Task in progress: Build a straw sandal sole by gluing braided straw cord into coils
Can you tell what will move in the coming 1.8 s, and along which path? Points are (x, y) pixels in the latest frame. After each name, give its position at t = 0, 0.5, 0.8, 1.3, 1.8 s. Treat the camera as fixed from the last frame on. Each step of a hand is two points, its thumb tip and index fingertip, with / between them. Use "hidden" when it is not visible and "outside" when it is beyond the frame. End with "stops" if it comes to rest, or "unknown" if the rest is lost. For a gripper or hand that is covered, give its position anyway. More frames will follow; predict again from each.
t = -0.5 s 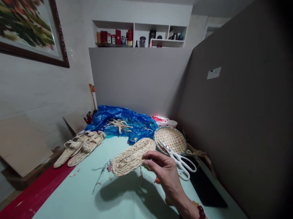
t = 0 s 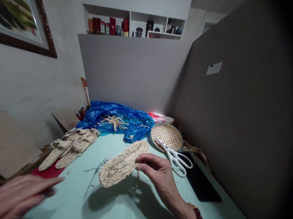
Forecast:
coiled braided straw sole: (123, 164) (130, 162) (120, 171) (120, 186) (123, 196)
right hand: (135, 166)/(136, 164) (128, 167)/(129, 168) (129, 171)/(126, 163) (123, 175)/(121, 181) (127, 182)/(128, 189)

